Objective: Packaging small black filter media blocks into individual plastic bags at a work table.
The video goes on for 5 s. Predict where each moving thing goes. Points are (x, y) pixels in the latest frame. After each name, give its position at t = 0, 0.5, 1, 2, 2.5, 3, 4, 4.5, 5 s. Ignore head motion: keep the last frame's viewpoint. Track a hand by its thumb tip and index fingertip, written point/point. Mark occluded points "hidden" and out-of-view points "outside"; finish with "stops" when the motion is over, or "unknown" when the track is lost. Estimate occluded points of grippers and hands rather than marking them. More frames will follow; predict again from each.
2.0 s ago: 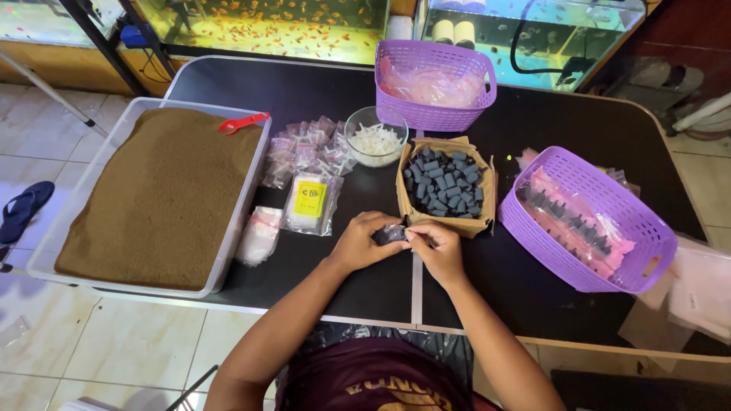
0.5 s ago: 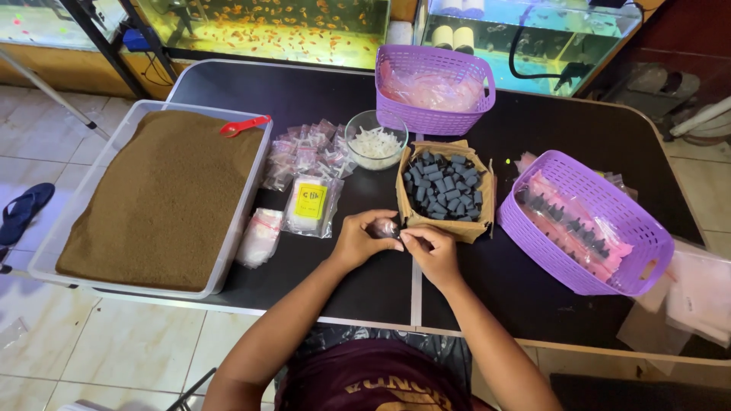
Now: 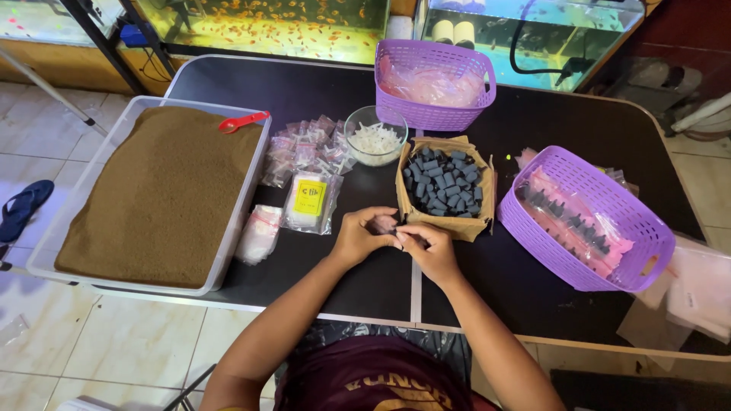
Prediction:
small clear zip bag: (384, 225) (388, 235) (383, 236) (388, 230) (394, 230) (395, 231) stops
left hand: (401, 244)/(395, 211) (405, 256)/(404, 214) (403, 250)/(398, 209) (400, 248)/(403, 210) (404, 248)/(405, 212) (406, 248)/(405, 228) (405, 246)/(403, 233) (398, 234)/(399, 225) (397, 231)/(399, 220)
right hand: (400, 234)/(396, 228) (404, 239)/(400, 235) (400, 236)/(397, 228) (401, 230)/(402, 229) (414, 223)/(414, 225) (412, 223)/(412, 224) (400, 229)/(397, 229) (405, 226)/(406, 221) (407, 225)/(408, 220)

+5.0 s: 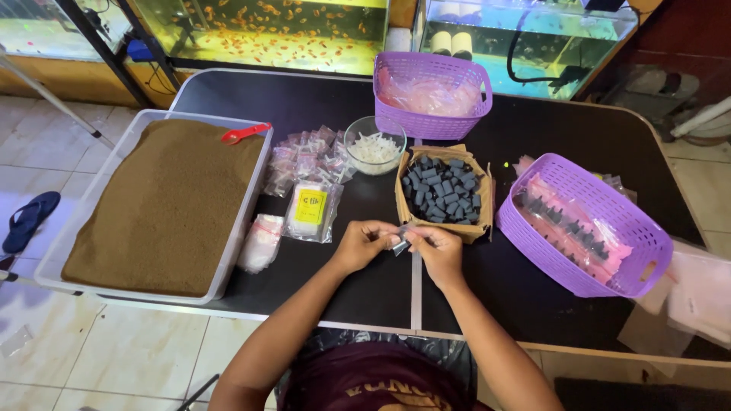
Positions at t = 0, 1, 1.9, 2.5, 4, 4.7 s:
small clear zip bag: (401, 240) (395, 254) (395, 252) (400, 242) (487, 219) (561, 211)
right hand: (407, 234)/(409, 230) (406, 238)/(403, 235) (407, 237)/(402, 236) (403, 237)/(405, 229) (506, 216)/(506, 212) (559, 214)/(566, 202)

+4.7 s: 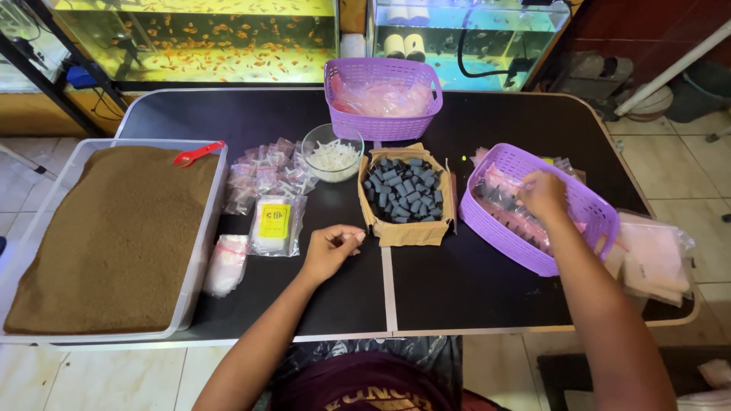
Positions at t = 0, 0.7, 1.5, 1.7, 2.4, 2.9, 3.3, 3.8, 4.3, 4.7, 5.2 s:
small clear zip bag: hidden hidden hidden hidden hidden hidden hidden (228, 247) (368, 254) (364, 251) (363, 237)
left hand: (361, 238)/(362, 232) (362, 239)/(364, 233) (355, 235)/(357, 231) (328, 227)/(328, 225) (235, 266)/(239, 261) (237, 266)/(238, 266) (226, 266)/(229, 262) (239, 256)/(240, 258) (365, 248)/(367, 250) (363, 246)/(365, 246) (372, 253)/(356, 250)
right hand: (516, 197)/(521, 186) (445, 199)/(440, 200) (374, 242)/(378, 243) (375, 244)/(378, 244) (376, 244)/(377, 246) (377, 245)/(377, 246) (377, 244)/(377, 245) (377, 245)/(377, 246) (374, 251)/(368, 243) (375, 249)/(368, 246) (379, 245)/(376, 247)

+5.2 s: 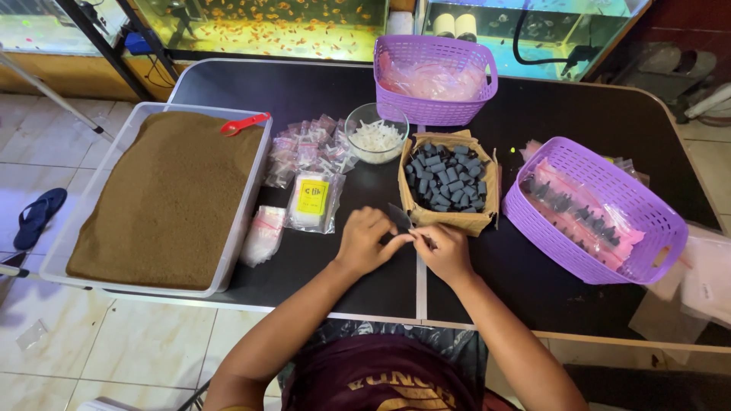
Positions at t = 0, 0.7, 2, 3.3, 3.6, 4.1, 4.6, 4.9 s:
small clear zip bag: (401, 221) (401, 226) (403, 224) (397, 214) (402, 217) (410, 232) (409, 236) (399, 237)
left hand: (409, 238)/(393, 233) (407, 235)/(405, 235) (404, 238)/(411, 235) (402, 235)/(406, 231) (405, 232)/(400, 234) (416, 252)/(416, 220) (407, 241)/(406, 237) (408, 245)/(403, 242)
right hand: (416, 232)/(413, 233) (406, 236)/(410, 239) (399, 246)/(407, 239) (410, 230)/(409, 231) (413, 231)/(414, 229) (419, 230)/(418, 236) (411, 236)/(415, 223) (410, 237)/(412, 226)

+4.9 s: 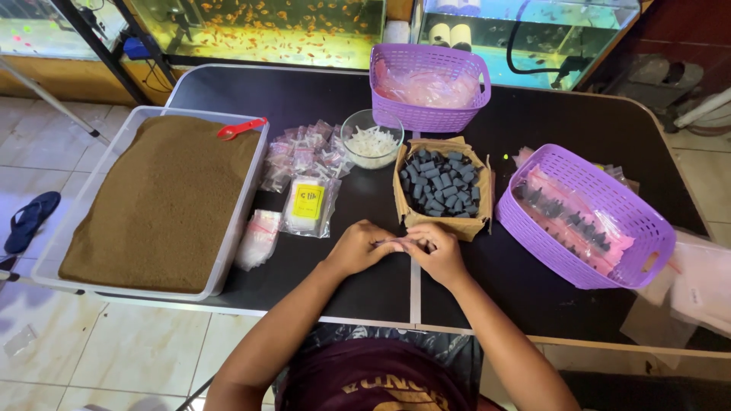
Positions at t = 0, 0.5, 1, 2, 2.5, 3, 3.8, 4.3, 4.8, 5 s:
black filter media block: hidden hidden hidden hidden (436, 208) (409, 237) (393, 244) (387, 242) stops
left hand: (405, 249)/(400, 246) (412, 263)/(408, 228) (408, 255)/(406, 229) (406, 254)/(400, 225) stops
right hand: (406, 242)/(408, 231) (409, 240)/(413, 235) (408, 242)/(399, 234) (442, 207)/(455, 211) (434, 210)/(441, 219) (410, 238)/(414, 230) (401, 241)/(402, 238) (398, 244)/(400, 235) (390, 249)/(394, 237) (391, 246)/(391, 243)

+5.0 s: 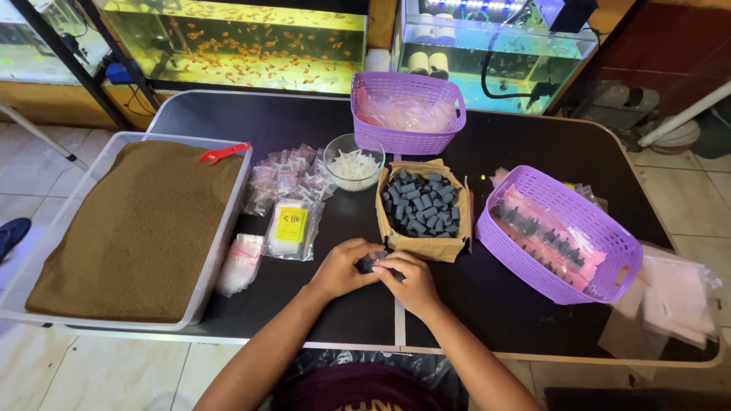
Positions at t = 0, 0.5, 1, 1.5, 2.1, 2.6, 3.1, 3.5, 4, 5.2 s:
black filter media block: (367, 265) (369, 268) (371, 271) (373, 274) (376, 270) (374, 269) (370, 278) (370, 279) (369, 279) hidden
left hand: (384, 274)/(383, 249) (380, 264)/(381, 252) (380, 265)/(385, 260) (379, 262)/(384, 258) (380, 261)/(383, 254) (379, 263)/(380, 255) (383, 266)/(382, 262) stops
right hand: (374, 267)/(374, 263) (387, 258)/(387, 253) (375, 268)/(384, 245) (381, 264)/(381, 256) (385, 257)/(386, 251) (388, 258)/(385, 254) (385, 264)/(381, 261) (385, 266)/(379, 262) (383, 266)/(380, 261) (377, 264)/(380, 256)

